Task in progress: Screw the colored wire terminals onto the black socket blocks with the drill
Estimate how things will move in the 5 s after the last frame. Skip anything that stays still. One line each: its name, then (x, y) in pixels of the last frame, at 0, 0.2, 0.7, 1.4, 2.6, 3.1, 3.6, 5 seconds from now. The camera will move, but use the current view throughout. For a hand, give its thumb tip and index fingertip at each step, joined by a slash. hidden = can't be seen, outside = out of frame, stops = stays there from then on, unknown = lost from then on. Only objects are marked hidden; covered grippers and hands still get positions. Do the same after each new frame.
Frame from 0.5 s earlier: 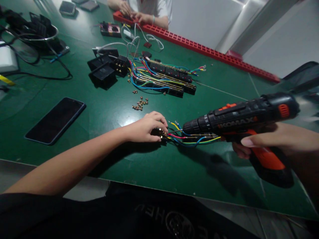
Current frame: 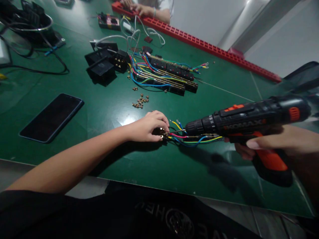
black and orange cordless drill: (253, 121) (252, 121) (252, 119) (254, 119) hidden hidden hidden (244, 142)
long black socket strip with colored wires: (201, 139) (201, 139) (203, 136) (202, 136) (207, 132) stops
left hand: (161, 138)/(167, 134) (161, 138)/(167, 134) (163, 136)/(169, 132) (163, 136)/(169, 133) (165, 134)/(168, 137) (167, 134)/(167, 136) (161, 128)/(161, 128) (164, 132)/(165, 130)
right hand: (244, 143)/(235, 145) (244, 143)/(238, 144) (245, 138)/(240, 140) (249, 138)/(243, 142) unknown

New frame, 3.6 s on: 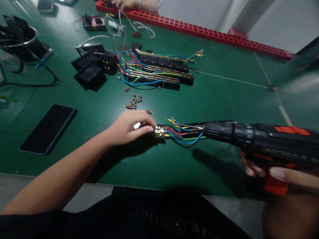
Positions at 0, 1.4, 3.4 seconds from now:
left hand: (152, 129)/(154, 128) (157, 132)/(159, 130) (159, 135)/(161, 135)

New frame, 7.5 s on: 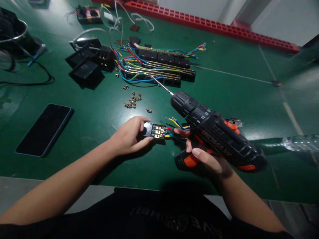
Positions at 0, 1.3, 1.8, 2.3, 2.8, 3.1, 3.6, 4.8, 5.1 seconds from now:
black and orange cordless drill: hidden (199, 127) (189, 128) (189, 125) (187, 125) (187, 124) (182, 125) stops
small black socket block with brass terminals: (155, 131) (154, 128) (150, 131) (150, 129) (149, 129) (150, 130) (151, 132) (161, 135) (161, 135)
long black socket strip with colored wires: (186, 126) (232, 121) (231, 124) (231, 125) (230, 126) (230, 126) (224, 126) stops
left hand: (150, 137)/(141, 132) (153, 134)/(144, 130) (153, 134)/(144, 132) (150, 135)/(141, 134) (136, 129)/(141, 120) (142, 132)/(142, 126) (144, 134)/(137, 132) (157, 135)/(160, 136) (156, 137)/(161, 136)

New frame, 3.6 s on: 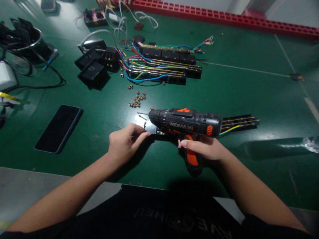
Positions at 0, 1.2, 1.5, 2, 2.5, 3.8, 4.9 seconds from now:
black and orange cordless drill: (187, 124) (186, 124) (185, 123) (185, 123) (184, 123) (186, 127) (190, 137)
small black socket block with brass terminals: (155, 131) (166, 134) (166, 134) (166, 134) hidden (159, 132) hidden
long black socket strip with colored wires: (233, 124) (233, 124) (233, 124) (233, 124) (231, 124) (231, 126) (217, 126)
left hand: (149, 133)/(142, 131) (161, 134)/(165, 135) (160, 136)/(165, 135) (160, 133)/(163, 133) (163, 131)/(158, 136) (155, 138)/(157, 134) (158, 139)/(162, 134)

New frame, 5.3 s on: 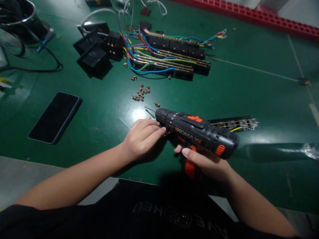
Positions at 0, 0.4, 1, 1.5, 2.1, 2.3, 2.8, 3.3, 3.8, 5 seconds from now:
black and orange cordless drill: (197, 133) (196, 132) (194, 131) (195, 128) (211, 122) (212, 121) (201, 124) (199, 122) stops
small black socket block with brass terminals: hidden (164, 132) hidden hidden (165, 126) (166, 126) (165, 130) (167, 130) (166, 130) (169, 127)
long black socket strip with colored wires: (227, 124) (228, 124) (235, 125) (239, 126) (258, 124) (259, 124) (249, 124) (246, 124) (245, 125) (243, 125)
left hand: (161, 135)/(166, 131) (162, 135)/(164, 132) (162, 136)/(168, 134) (156, 132)/(165, 131) (156, 131)/(160, 133) (157, 131)/(160, 133) (158, 131)/(161, 133) (159, 128)/(164, 133) (162, 126)/(164, 127) (166, 131)/(166, 135)
right hand: (181, 150)/(178, 149) (181, 149)/(178, 145) (182, 150)/(178, 148) (184, 148)/(178, 147) (198, 140)/(188, 143) (200, 139)/(190, 143) (190, 143)/(181, 148) (190, 140)/(181, 146) stops

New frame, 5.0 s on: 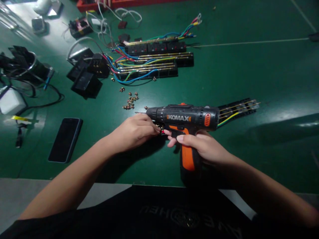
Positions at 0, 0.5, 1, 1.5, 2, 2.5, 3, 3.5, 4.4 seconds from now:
black and orange cordless drill: (182, 118) (182, 119) (183, 119) (184, 120) (185, 121) (187, 122) (272, 122) (260, 131) (256, 128)
long black socket strip with colored wires: (231, 110) (231, 110) (232, 111) (232, 111) (230, 110) (225, 109) (205, 114) stops
left hand: (156, 133)/(158, 137) (159, 134)/(156, 138) (158, 134)/(161, 136) (157, 138)/(160, 137) (158, 140)/(163, 136) (158, 140)/(163, 137) (156, 138)/(161, 136) stops
right hand: (176, 138)/(169, 145) (176, 138)/(169, 145) (175, 138)/(169, 144) (175, 138)/(170, 144) (174, 140)/(169, 145) (175, 140)/(171, 144) (264, 148)/(253, 153) (257, 156)/(245, 162) (254, 155)/(248, 159)

